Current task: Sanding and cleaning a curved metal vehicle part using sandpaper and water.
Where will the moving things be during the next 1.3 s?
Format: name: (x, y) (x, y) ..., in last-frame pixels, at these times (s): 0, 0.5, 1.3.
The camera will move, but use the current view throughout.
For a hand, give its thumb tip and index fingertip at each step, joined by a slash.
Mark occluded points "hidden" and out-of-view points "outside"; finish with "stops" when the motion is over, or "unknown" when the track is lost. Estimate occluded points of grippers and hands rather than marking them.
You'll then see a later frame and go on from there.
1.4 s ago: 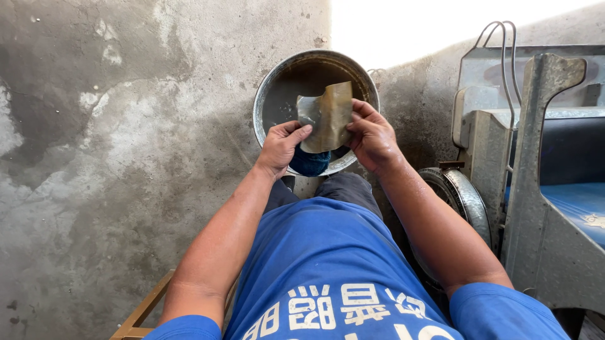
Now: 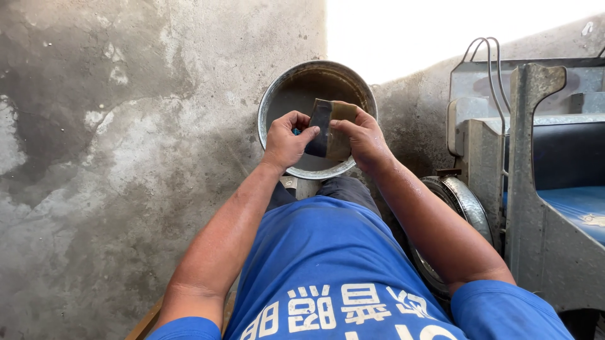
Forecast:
brown and black sandpaper sheet: (330, 128) (334, 108) (332, 118)
wet blue cloth: (297, 131) (316, 136) (316, 147)
left hand: (318, 129)/(314, 125) (331, 133)/(331, 120) (324, 116)/(330, 126)
right hand: (335, 123)/(333, 107) (338, 126)/(337, 107) (344, 132)/(342, 117)

